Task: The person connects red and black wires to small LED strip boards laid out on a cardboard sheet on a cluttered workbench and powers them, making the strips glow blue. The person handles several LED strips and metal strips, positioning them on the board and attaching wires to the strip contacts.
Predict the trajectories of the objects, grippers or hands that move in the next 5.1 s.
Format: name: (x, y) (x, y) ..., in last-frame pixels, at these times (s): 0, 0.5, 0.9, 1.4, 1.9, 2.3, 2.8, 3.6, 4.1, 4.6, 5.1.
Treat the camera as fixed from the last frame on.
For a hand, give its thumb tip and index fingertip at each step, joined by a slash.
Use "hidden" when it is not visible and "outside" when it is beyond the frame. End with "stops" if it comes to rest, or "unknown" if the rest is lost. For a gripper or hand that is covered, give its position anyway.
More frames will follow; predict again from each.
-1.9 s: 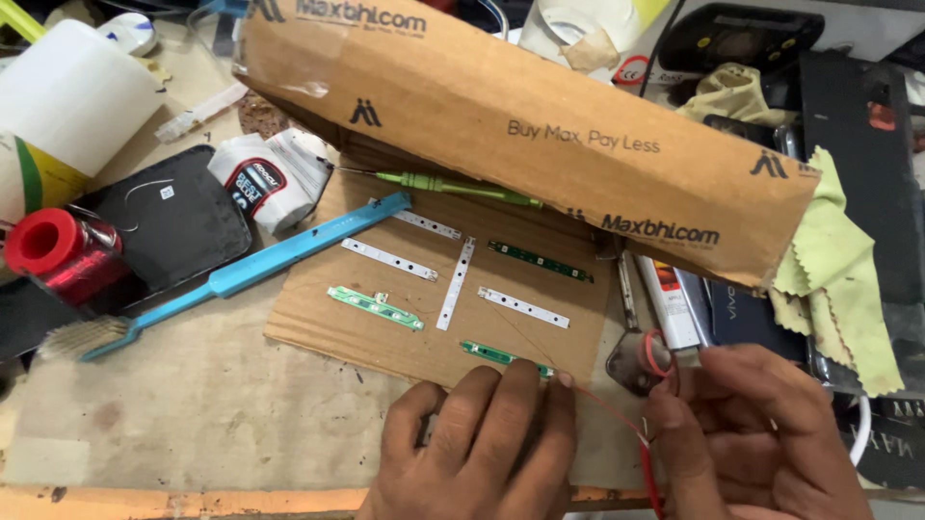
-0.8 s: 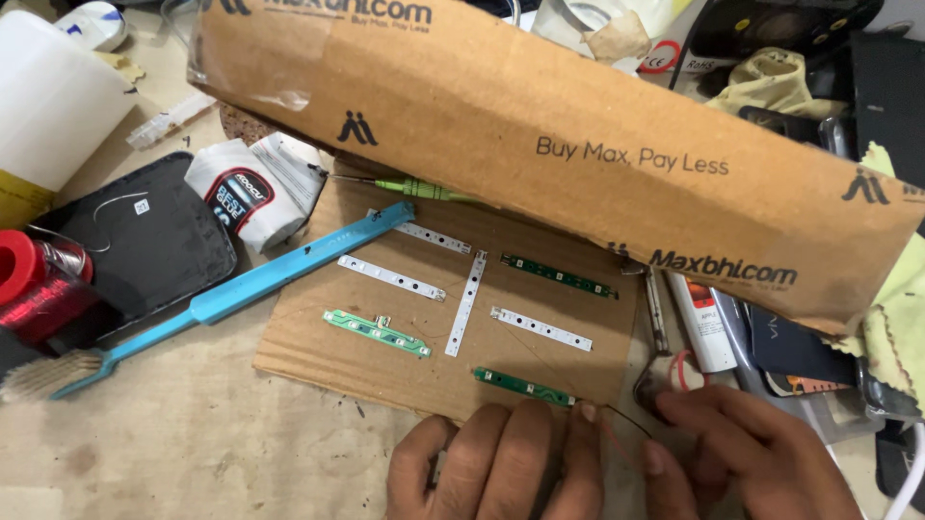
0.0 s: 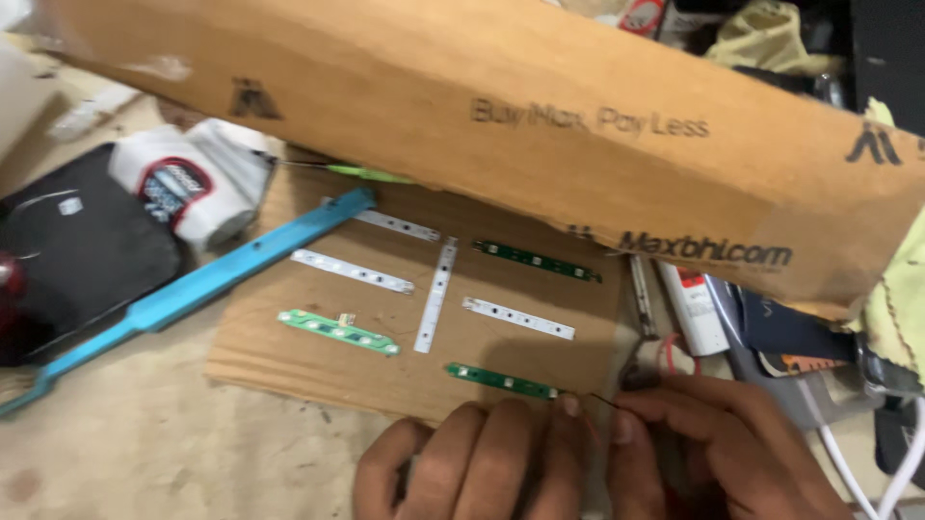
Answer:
red and black power wires: (600, 412) (581, 430) (585, 434) (577, 433) (575, 431) (573, 429) (572, 435) (571, 436) (572, 434) (569, 436) (564, 436)
left hand: (560, 391)/(567, 409) (565, 428)/(555, 420) (557, 424)/(558, 417) (550, 427)/(551, 414) (545, 422)/(553, 407) (551, 417)/(554, 409) (549, 421)/(549, 409) (556, 417)/(556, 409) (553, 421)/(554, 409) (554, 422)/(550, 414) (543, 435)/(538, 414)
right hand: (628, 413)/(641, 399) (603, 431)/(618, 410) (596, 424)/(608, 391) (589, 425)/(602, 390) (586, 422)/(599, 387) (587, 417)/(602, 386) (585, 414)/(605, 393) (580, 426)/(600, 398) stops

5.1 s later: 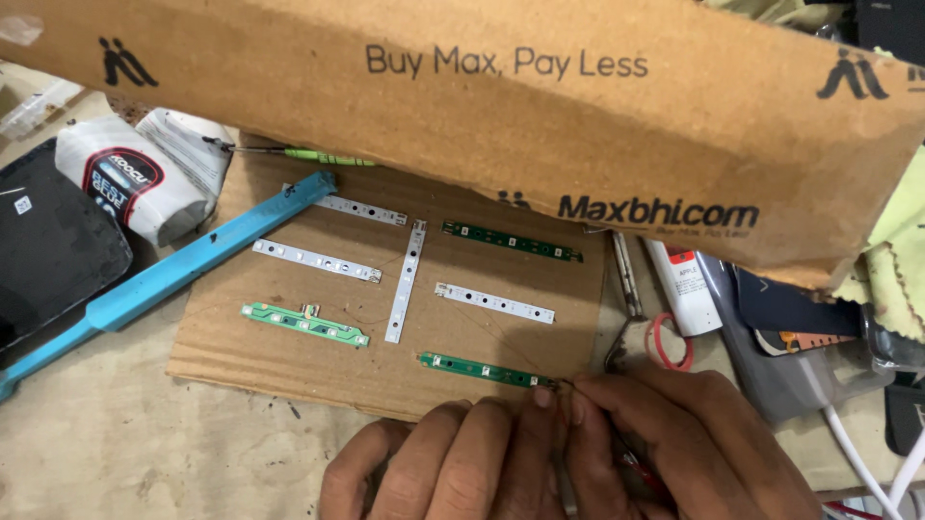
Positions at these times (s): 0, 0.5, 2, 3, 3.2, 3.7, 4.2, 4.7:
red and black power wires: (565, 419) (568, 419) (695, 419) (559, 291) (565, 305) (508, 362) (547, 273) (560, 317)
left hand: (544, 418)/(537, 398) (547, 415)/(549, 409) (534, 442)/(523, 402) (496, 334)/(473, 269) (500, 326)/(500, 294) (459, 369)/(454, 334) (433, 328)/(421, 281) (454, 343)/(444, 301)
right hand: (582, 404)/(604, 379) (579, 400)/(598, 378) (735, 379)/(746, 347) (579, 261)/(584, 244) (587, 259)/(589, 242) (526, 350)/(529, 310) (550, 301)/(546, 280) (532, 296)/(545, 274)

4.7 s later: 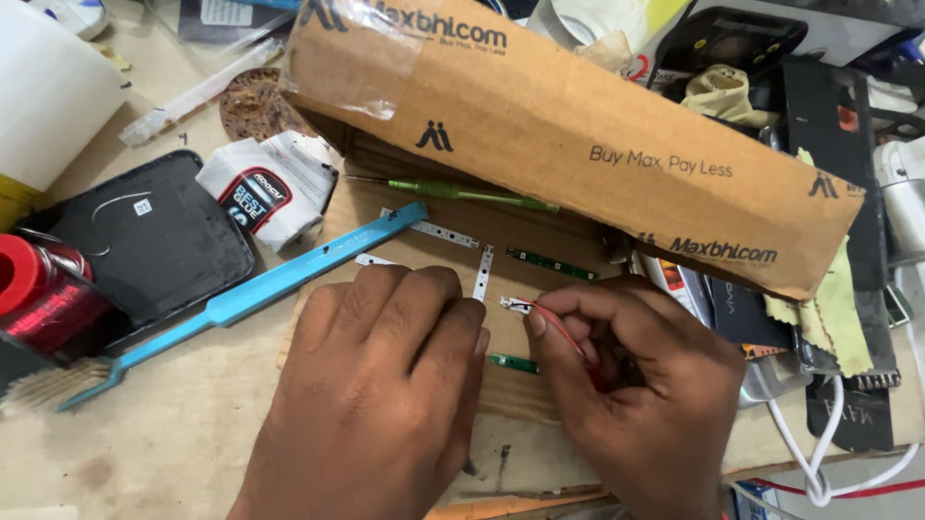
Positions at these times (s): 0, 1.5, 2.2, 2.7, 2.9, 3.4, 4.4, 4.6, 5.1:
red and black power wires: (564, 331) (543, 346) (587, 379) (524, 368) (520, 356) (524, 370) (509, 383) (510, 384) (510, 393)
left hand: (480, 350)/(474, 314) (484, 376)/(495, 307) (546, 343)/(508, 353) (502, 306)/(531, 267) (497, 297)/(540, 237) (482, 358)/(487, 303) (474, 362)/(486, 303) (471, 367)/(484, 303) (459, 392)/(483, 310)
right hand: (540, 313)/(553, 295) (568, 334)/(567, 314) (617, 375)/(622, 348) (544, 363)/(546, 350) (531, 353)/(534, 342) (537, 379)/(541, 366) (516, 397)/(529, 390) stops

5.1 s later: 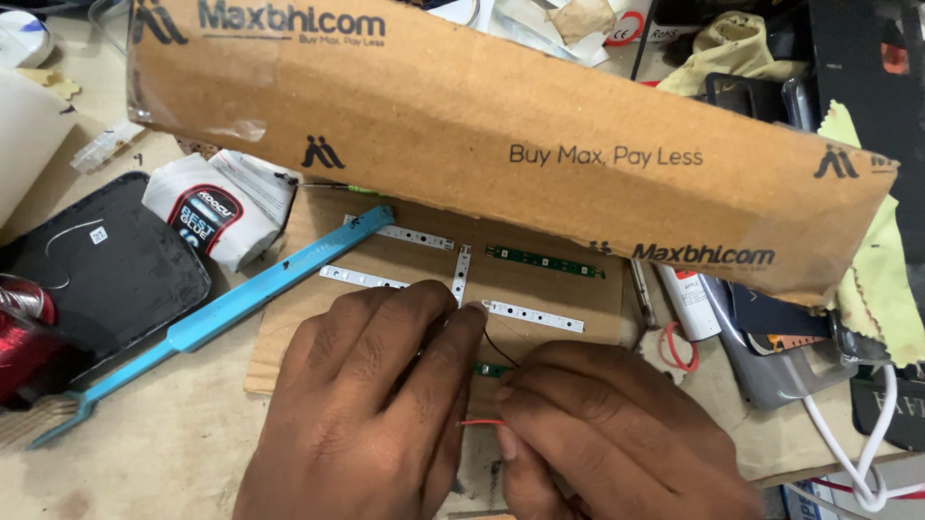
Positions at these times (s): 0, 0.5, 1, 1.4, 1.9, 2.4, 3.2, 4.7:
red and black power wires: (499, 402) (512, 399) (545, 328) (544, 322) (545, 321) (544, 321) (543, 322) (549, 326)
left hand: (451, 400)/(468, 314) (460, 390)/(472, 313) (468, 399)/(475, 322) (485, 388)/(490, 320) (488, 373)/(492, 313) stops
right hand: (498, 404)/(515, 402) (512, 386)/(524, 364) (570, 323)/(579, 307) (560, 323)/(561, 299) stops

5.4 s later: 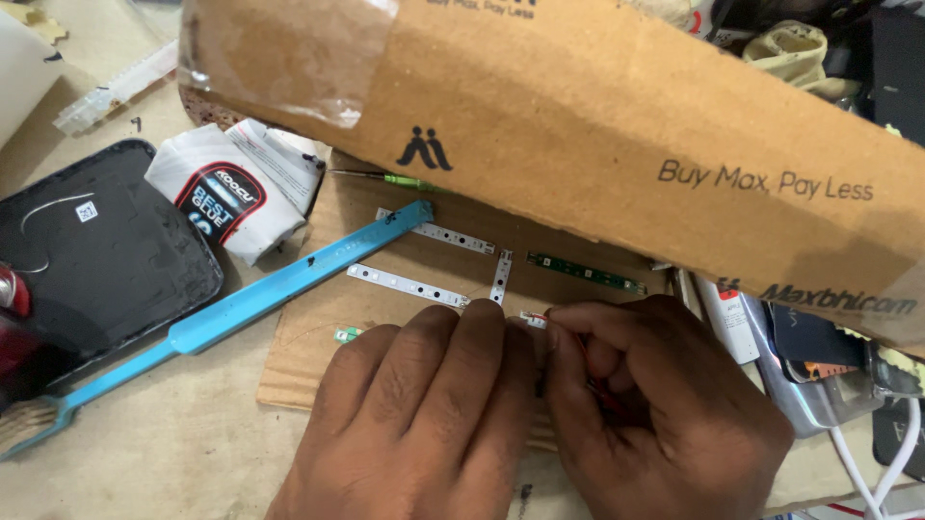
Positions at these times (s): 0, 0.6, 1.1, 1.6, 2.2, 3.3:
red and black power wires: (564, 332) (554, 335) (547, 341) (554, 344) (546, 350) (538, 350)
left hand: (497, 396)/(508, 329) (485, 417)/(498, 337) (480, 414)/(497, 337) (499, 401)/(511, 343) (497, 424)/(508, 382) (502, 401)/(499, 395)
right hand: (562, 332)/(571, 308) (559, 331)/(567, 311) (567, 342)/(579, 319) (575, 352)/(590, 331) (545, 345)/(560, 301) (557, 363)/(566, 320)

